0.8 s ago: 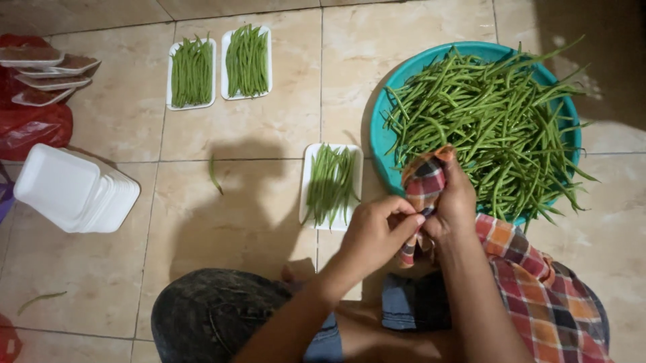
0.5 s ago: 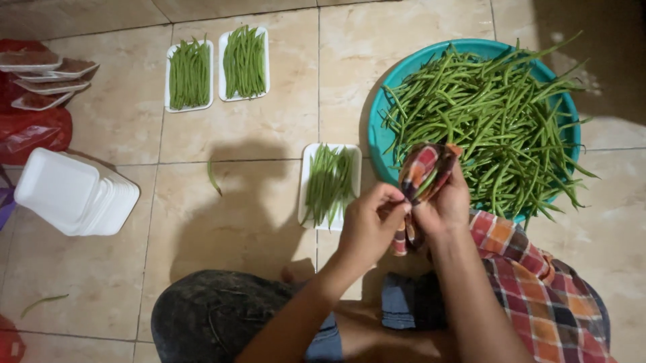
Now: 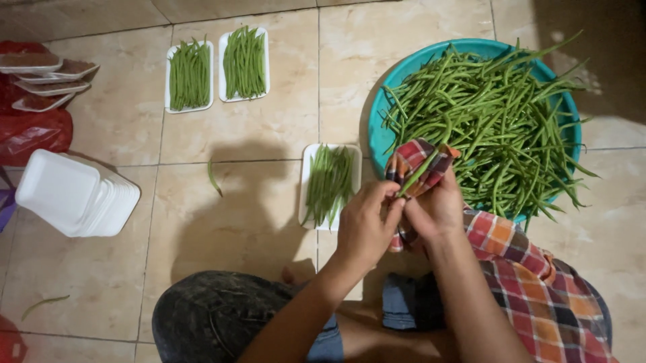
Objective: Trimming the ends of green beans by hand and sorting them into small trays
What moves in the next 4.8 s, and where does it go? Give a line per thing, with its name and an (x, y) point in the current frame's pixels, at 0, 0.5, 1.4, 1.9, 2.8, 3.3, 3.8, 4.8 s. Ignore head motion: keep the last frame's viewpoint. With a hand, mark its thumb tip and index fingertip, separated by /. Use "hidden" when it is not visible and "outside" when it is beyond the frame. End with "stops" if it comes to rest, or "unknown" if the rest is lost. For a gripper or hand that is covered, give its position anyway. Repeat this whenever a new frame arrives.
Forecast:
red and orange plaid cloth: (412, 161) (391, 174) (419, 169) (458, 170) (464, 170) (474, 173) (477, 171) (454, 156)
green bean: (418, 173) (402, 151) (409, 193) (333, 160) hidden hidden hidden hidden
left hand: (400, 200)/(398, 188) (383, 188)/(377, 188) (392, 214)/(384, 220) (328, 177)/(331, 175) (336, 192)/(330, 196) (426, 150)/(423, 146) (417, 153)/(431, 144) (447, 180)/(447, 164)
right hand: (449, 148)/(411, 153) (384, 178)/(381, 184) (443, 147)/(430, 155) (483, 147)/(482, 148) (495, 147)/(488, 149) (513, 156)/(505, 161) (522, 156)/(520, 150) (463, 153)/(453, 159)

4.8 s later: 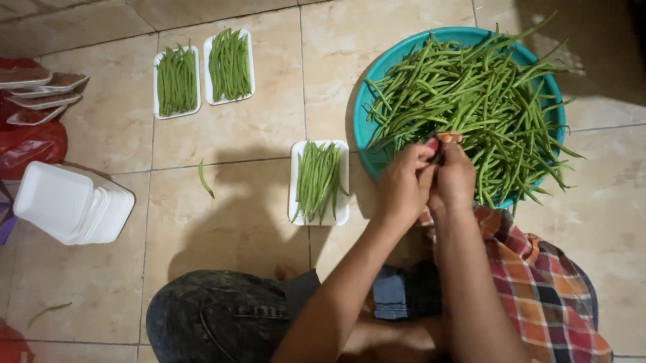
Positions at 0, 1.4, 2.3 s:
red and orange plaid cloth: (441, 144) (417, 141) (402, 146)
left hand: (434, 168)/(433, 152) (416, 163)/(414, 158) (410, 170)/(407, 164)
right hand: (450, 141)/(441, 147) (420, 142)/(411, 142) (433, 140)/(419, 143)

